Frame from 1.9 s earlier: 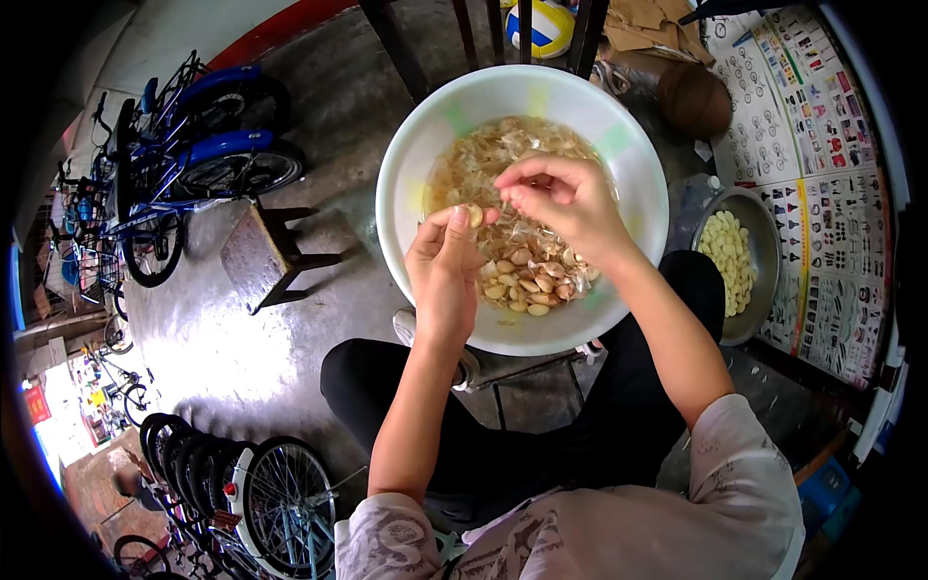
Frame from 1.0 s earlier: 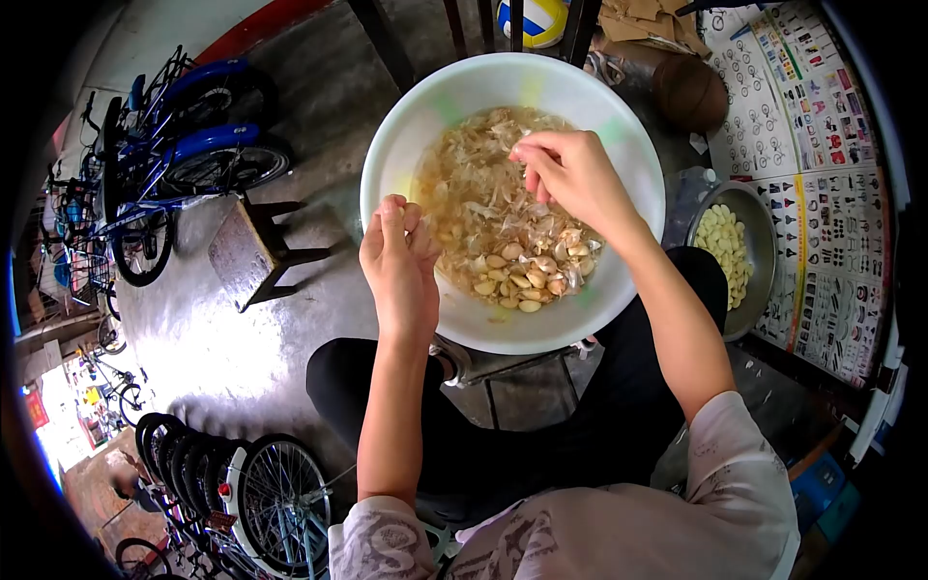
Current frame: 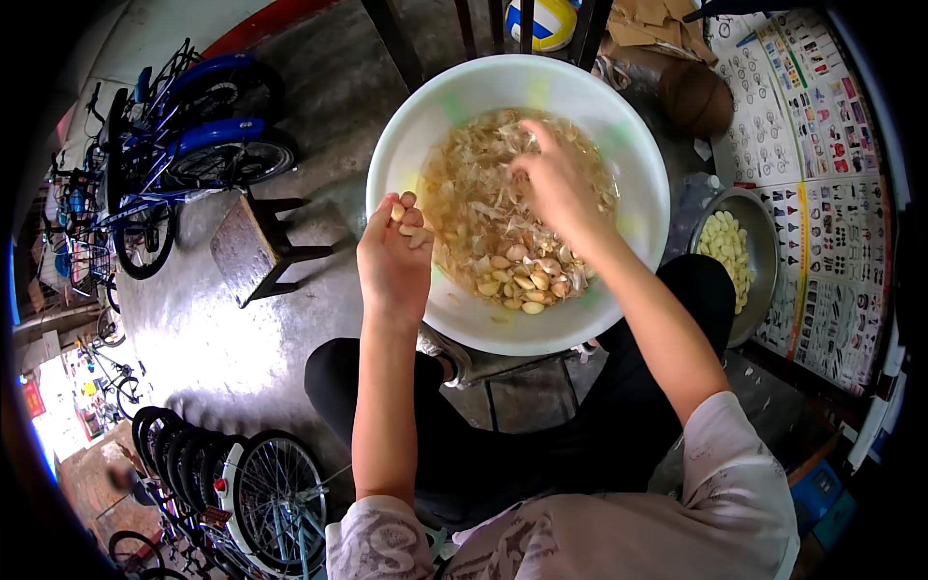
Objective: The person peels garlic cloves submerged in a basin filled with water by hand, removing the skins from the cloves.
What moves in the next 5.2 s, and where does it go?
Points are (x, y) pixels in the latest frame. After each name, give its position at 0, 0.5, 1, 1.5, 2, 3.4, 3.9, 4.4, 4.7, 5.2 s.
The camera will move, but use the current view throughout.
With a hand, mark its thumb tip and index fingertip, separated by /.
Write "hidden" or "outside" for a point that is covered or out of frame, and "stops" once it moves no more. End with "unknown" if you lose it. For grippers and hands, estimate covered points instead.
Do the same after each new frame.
garlic clove: (397, 213) (460, 222) hidden hidden hidden hidden hidden hidden hidden hidden
handful of garlic cloves and skins: (528, 275) (528, 275) (528, 275) (528, 275) (532, 283) (500, 219) (477, 219) (490, 212) (493, 220) (497, 234)
small dark-handled metal peeler: hidden hidden hidden hidden hidden hidden (480, 195) (481, 196) (480, 197) (506, 209)
left hand: (388, 203)/(395, 200) (481, 210)/(467, 179) (383, 183)/(404, 164) (527, 279)/(531, 240) (523, 251)/(468, 219) (461, 218)/(480, 207) (420, 240)/(451, 212) (449, 207)/(463, 203) (454, 209)/(454, 201) (464, 216)/(473, 204)
right hand: (517, 175)/(513, 169) (472, 181)/(439, 198) (693, 163)/(669, 164) (744, 288)/(748, 279) (541, 244)/(559, 220) (523, 206)/(503, 194) (505, 215)/(488, 194) (512, 215)/(497, 193) (526, 208)/(508, 193) (521, 214)/(506, 194)

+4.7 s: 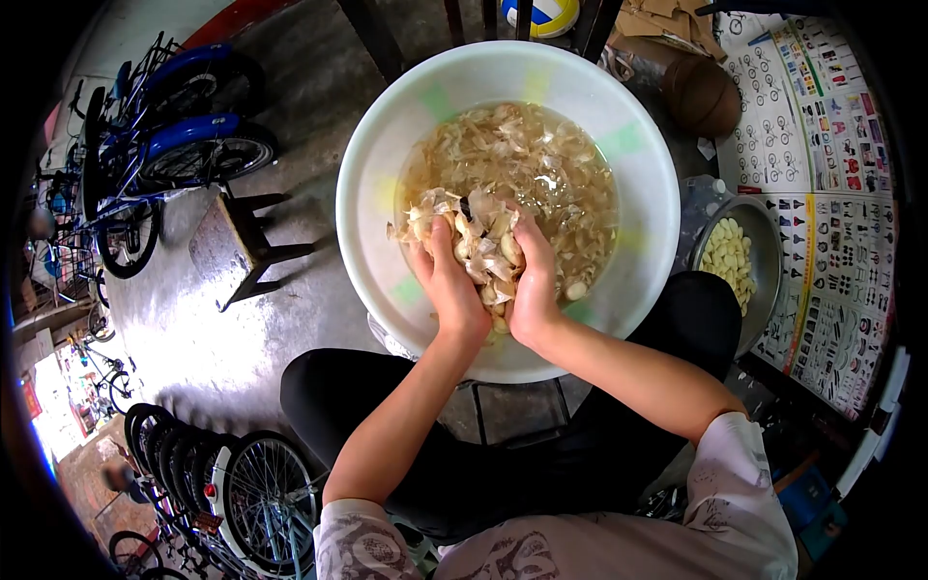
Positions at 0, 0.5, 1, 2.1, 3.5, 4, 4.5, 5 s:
handful of garlic cloves and skins: (478, 244) (484, 254) (480, 247) (498, 258) (511, 278) stops
small dark-handled metal peeler: (465, 207) (495, 221) (479, 211) hidden (555, 175) (549, 187) (547, 173) (516, 153)
left hand: (436, 222)/(436, 210) (446, 230)/(458, 213) (456, 228)/(466, 213) (473, 224)/(514, 210) (511, 224)/(482, 224) (488, 267)/(489, 232) (460, 235)/(458, 227) (472, 257)/(482, 227)
right hand: (518, 222)/(497, 203) (512, 228)/(496, 202) (506, 226)/(516, 199) (538, 151)/(515, 143) (551, 190)/(562, 185) (544, 207)/(560, 199) (526, 192)/(558, 198) (521, 177)/(510, 145)

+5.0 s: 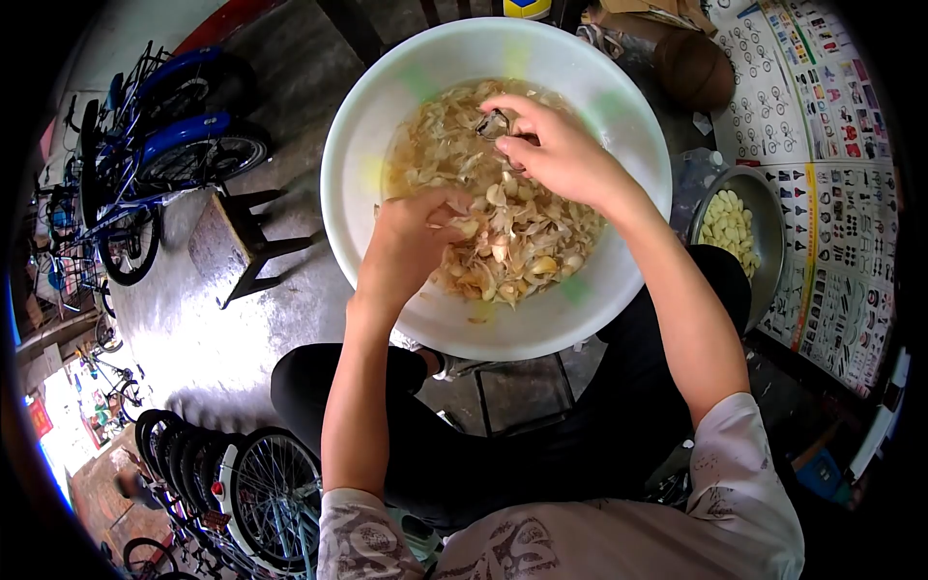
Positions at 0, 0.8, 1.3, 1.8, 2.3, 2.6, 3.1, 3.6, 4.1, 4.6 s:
small dark-handled metal peeler: (494, 125) (478, 145) (478, 140) (478, 139) (474, 138) (475, 132) (477, 136) (473, 144) (648, 29) hidden
garlic clove: (461, 226) (462, 187) (463, 183) (465, 180) (466, 176) (464, 177) (460, 179) (457, 180) (448, 177) (455, 185)
left hand: (456, 231)/(464, 201) (448, 198)/(444, 186) (432, 184)/(428, 168) (448, 180)/(451, 171) (445, 183)/(447, 170) (444, 179)/(444, 175) (439, 179)/(453, 177) (469, 176)/(477, 186) (459, 176)/(464, 186) (459, 184)/(473, 184)
right hand: (501, 148)/(489, 118) (477, 190)/(472, 180) (480, 190)/(475, 178) (477, 190)/(480, 182) (473, 179)/(470, 173) (471, 176)/(472, 174) (477, 166)/(461, 160) (468, 188)/(455, 163) (653, 37)/(659, 20) (592, 109)/(579, 112)

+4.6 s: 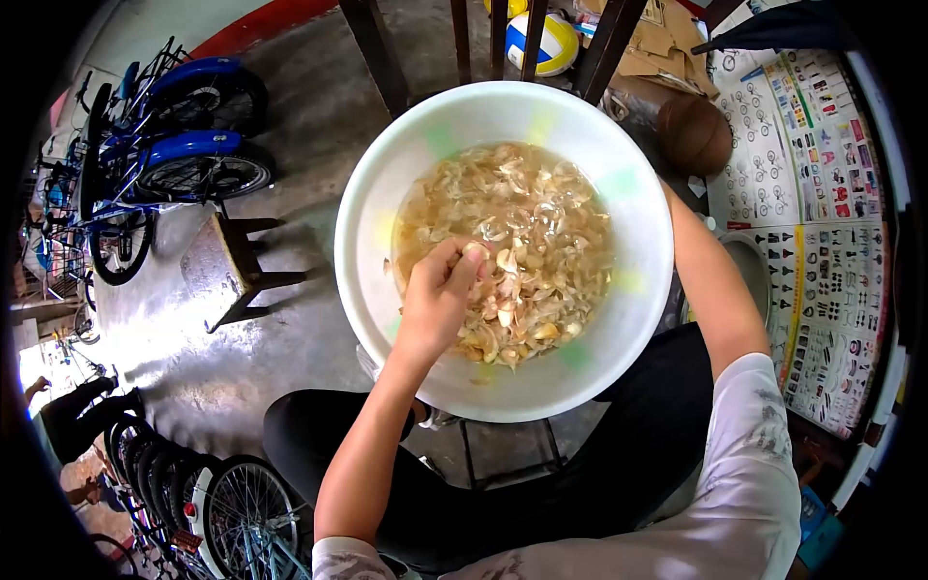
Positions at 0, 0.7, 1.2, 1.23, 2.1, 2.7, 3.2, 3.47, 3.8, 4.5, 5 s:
garlic clove: hidden hidden hidden hidden (495, 255) (486, 248) (474, 240) (488, 252) (492, 257) (496, 276) (491, 251)
left hand: (478, 252)/(490, 252) (497, 270)/(500, 247) (478, 256)/(481, 224) (477, 255)/(482, 227) (492, 259)/(492, 247) (482, 261)/(478, 234) (474, 247)/(472, 220) (477, 256)/(478, 242) (482, 259)/(483, 254) (492, 283)/(481, 258) (485, 264)/(479, 243)
right hand: (600, 178)/(587, 180) (511, 265)/(501, 222) (534, 230)/(518, 232) (531, 235)/(517, 238) (507, 255)/(517, 252) (506, 255)/(513, 249) (505, 251)/(506, 235) (504, 262)/(499, 244) (509, 259)/(509, 249) (509, 275)/(506, 266) (504, 264)/(513, 258)

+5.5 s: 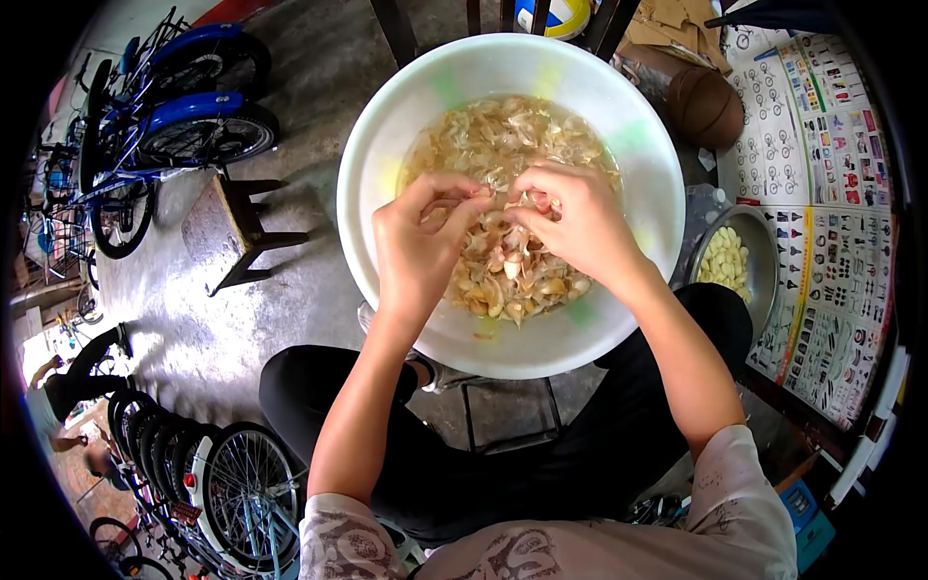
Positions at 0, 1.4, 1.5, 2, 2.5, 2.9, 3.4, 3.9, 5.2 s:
garlic clove: hidden (504, 186) (503, 190) (499, 201) (502, 204) (506, 208) (500, 203) (481, 192) hidden
left hand: (481, 201)/(472, 189) (462, 199)/(462, 199) (472, 202)/(469, 186) (494, 217)/(492, 187) (496, 211)/(499, 195) (491, 215)/(497, 203) (497, 214)/(494, 192) (494, 209)/(488, 188) (488, 193)/(490, 177)
right hand: (524, 209)/(520, 196) (516, 188)/(510, 178) (515, 184)/(505, 172) (512, 201)/(503, 188) (513, 204)/(516, 195) (518, 208)/(525, 199) (516, 209)/(528, 200) (510, 213)/(524, 203) (510, 193)/(514, 190)

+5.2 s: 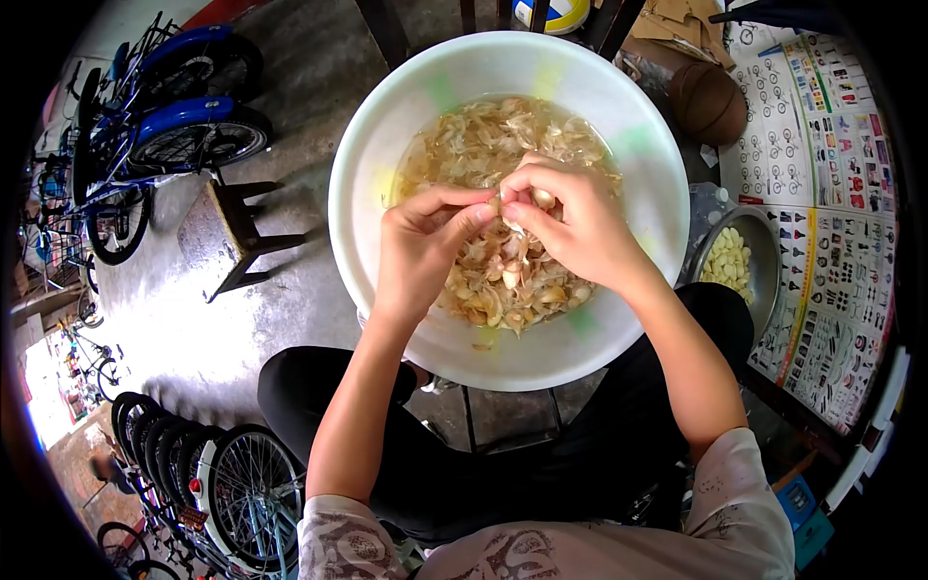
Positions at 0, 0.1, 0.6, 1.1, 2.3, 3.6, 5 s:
garlic clove: hidden hidden hidden hidden (514, 191) (474, 184) hidden
left hand: (485, 207)/(487, 188) (490, 209)/(489, 188) (497, 209)/(490, 189) (487, 213)/(493, 190) (476, 205)/(487, 202) (474, 203)/(473, 176) (493, 215)/(499, 187)
right hand: (508, 208)/(512, 205) (508, 204)/(512, 203) (511, 205)/(517, 204) (514, 199)/(514, 207) (520, 199)/(503, 182) (509, 215)/(502, 209) (516, 205)/(497, 176)

